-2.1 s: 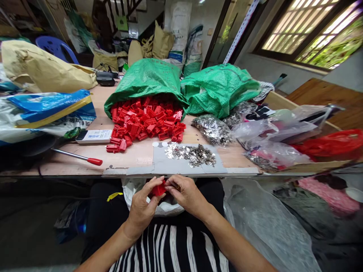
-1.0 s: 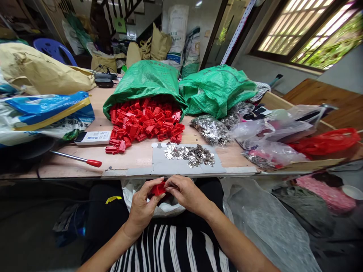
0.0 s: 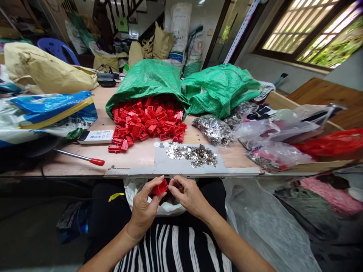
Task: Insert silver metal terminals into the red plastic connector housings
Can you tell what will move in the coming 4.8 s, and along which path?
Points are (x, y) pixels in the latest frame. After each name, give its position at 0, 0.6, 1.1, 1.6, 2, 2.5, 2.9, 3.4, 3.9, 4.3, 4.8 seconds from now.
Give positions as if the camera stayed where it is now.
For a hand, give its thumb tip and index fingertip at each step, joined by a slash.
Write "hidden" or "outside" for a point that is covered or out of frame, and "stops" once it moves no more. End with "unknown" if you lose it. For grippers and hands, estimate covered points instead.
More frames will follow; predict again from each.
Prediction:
red plastic connector housing: (160, 188) (161, 188) (160, 190) (160, 191) (162, 195) (162, 193) (161, 194) (159, 191) (156, 186) (152, 180) (150, 179)
small yellow-handled pick tool: hidden hidden hidden hidden (175, 187) (176, 186) (175, 186) (172, 185) (178, 175) hidden hidden
left hand: (162, 192)/(162, 181) (160, 192)/(163, 182) (162, 194)/(162, 183) (163, 196)/(163, 184) (165, 198)/(166, 187) (165, 198)/(165, 186) (164, 198)/(164, 187) (162, 195)/(159, 185) (159, 190)/(156, 181) (152, 184)/(149, 174) (150, 178)/(149, 167)
right hand: (170, 186)/(172, 191) (170, 186)/(170, 190) (169, 190)/(171, 191) (167, 189)/(170, 191) (165, 193)/(171, 191) (168, 192)/(169, 186) (167, 194)/(168, 187) (166, 193)/(166, 185) (169, 176)/(169, 169) (181, 158)/(182, 158) (171, 165)/(172, 166)

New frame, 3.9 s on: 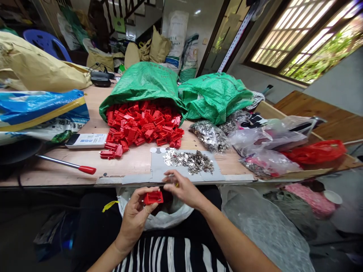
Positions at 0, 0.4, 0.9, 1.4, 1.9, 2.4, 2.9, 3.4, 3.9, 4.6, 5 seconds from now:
red plastic connector housing: (153, 197) (148, 191) (147, 189) (152, 187) (156, 187) (151, 176) (152, 177) (152, 176) (155, 185) (153, 188) (157, 189)
silver metal terminal: hidden hidden (168, 172) (161, 192) (165, 186) (161, 180) (159, 180) hidden hidden hidden hidden
left hand: (155, 202)/(153, 191) (149, 195)/(146, 183) (147, 189)/(145, 176) (153, 188)/(151, 174) (158, 189)/(156, 176) (157, 181)/(156, 169) (157, 182)/(157, 169) (157, 181)/(157, 172) (154, 179)/(152, 181) (150, 179)/(154, 182) (151, 180)/(156, 182)
right hand: (166, 185)/(166, 177) (178, 165)/(178, 165) (169, 174)/(169, 174) (162, 191)/(159, 195) (165, 192)/(162, 181) (166, 182)/(162, 179) (164, 181)/(159, 180) (161, 181)/(157, 181) (165, 191)/(158, 177) (162, 189)/(154, 183) (163, 184)/(157, 188)

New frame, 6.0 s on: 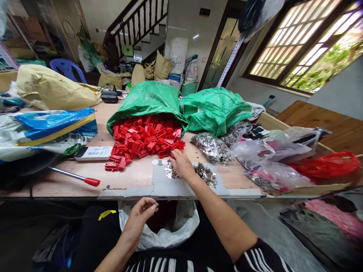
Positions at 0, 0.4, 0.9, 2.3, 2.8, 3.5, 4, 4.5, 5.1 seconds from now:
red plastic connector housing: hidden (153, 200) (153, 200) (157, 196) (158, 199) (157, 199) (158, 200) (157, 201) (160, 208)
small yellow-handled pick tool: hidden (168, 207) hidden hidden hidden hidden (173, 193) (172, 193) (174, 199)
left hand: (157, 204)/(156, 203) (156, 205)/(157, 193) (153, 200)/(153, 193) (159, 202)/(158, 190) (160, 204)/(162, 192) (160, 205)/(160, 192) (159, 204)/(160, 192) (159, 206)/(160, 193) (161, 212)/(164, 199)
right hand: (171, 159)/(169, 153) (159, 211)/(152, 210) (182, 171)/(179, 170) (169, 196)/(168, 198) (170, 198)/(163, 200) (167, 196)/(167, 197) (166, 193)/(167, 198) (164, 197)/(168, 200) (163, 205)/(169, 200)

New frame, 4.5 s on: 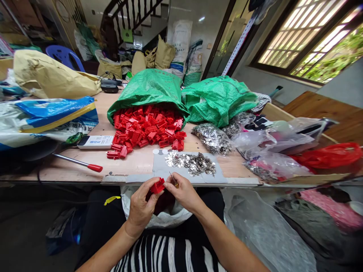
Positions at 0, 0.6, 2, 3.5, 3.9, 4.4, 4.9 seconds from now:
red plastic connector housing: (158, 186) (160, 192) (153, 183) (158, 177) (160, 178) (157, 174) (158, 175)
left hand: (159, 191)/(160, 179) (161, 196)/(164, 184) (154, 183)/(153, 178) (158, 176)/(157, 166) (160, 178)/(159, 167) (161, 179)/(161, 169) (161, 180)/(162, 170)
right hand: (164, 183)/(168, 186) (163, 189)/(169, 185) (177, 162)/(176, 162) (166, 182)/(165, 183) (168, 183)/(166, 177) (169, 179)/(166, 178) (168, 180)/(165, 180)

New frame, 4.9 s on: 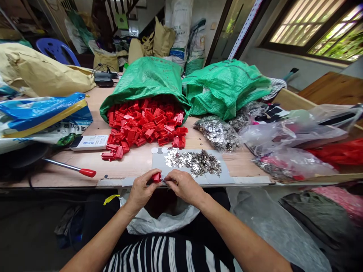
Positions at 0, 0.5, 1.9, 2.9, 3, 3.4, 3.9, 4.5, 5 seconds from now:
red plastic connector housing: (157, 178) (156, 179) (155, 190) hidden hidden hidden hidden hidden hidden
red plastic connector housing: hidden hidden hidden hidden (184, 142) (156, 187) (153, 187) stops
left hand: (161, 182)/(161, 172) (161, 184)/(161, 174) (152, 184)/(153, 185) (162, 200)/(162, 191) (161, 198)/(162, 191) (159, 191)/(159, 180) (157, 189)/(156, 180) (156, 188)/(154, 179) (155, 188)/(152, 176)
right hand: (168, 182)/(164, 182) (166, 182)/(164, 182) (162, 191)/(157, 187) (186, 146)/(183, 144) (186, 147)/(184, 145) (157, 192)/(161, 192) (184, 158)/(182, 157) (184, 157)/(182, 158) (183, 169)/(181, 169)

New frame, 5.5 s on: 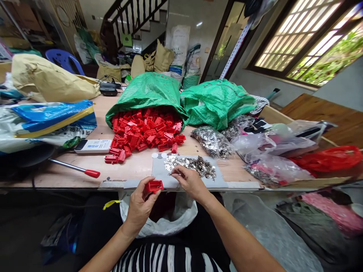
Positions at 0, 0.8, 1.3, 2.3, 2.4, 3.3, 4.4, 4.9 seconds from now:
red plastic connector housing: (155, 186) (158, 193) (160, 197) (161, 197) (162, 198) (162, 196) (165, 203) (163, 192)
silver metal terminal: (171, 174) (164, 185) hidden hidden hidden hidden hidden hidden
left hand: (159, 191)/(154, 179) (156, 186)/(163, 180) (158, 190)/(166, 185) (159, 190)/(166, 179) (159, 190)/(167, 180) (160, 189)/(164, 181) (165, 193)/(170, 186) (167, 198)/(168, 187)
right hand: (173, 175)/(172, 176) (166, 186)/(162, 188) (166, 190)/(161, 190) (166, 188)/(170, 187) (166, 187)/(169, 188) (168, 189)/(170, 193) (168, 197)/(174, 192) (168, 190)/(174, 189)

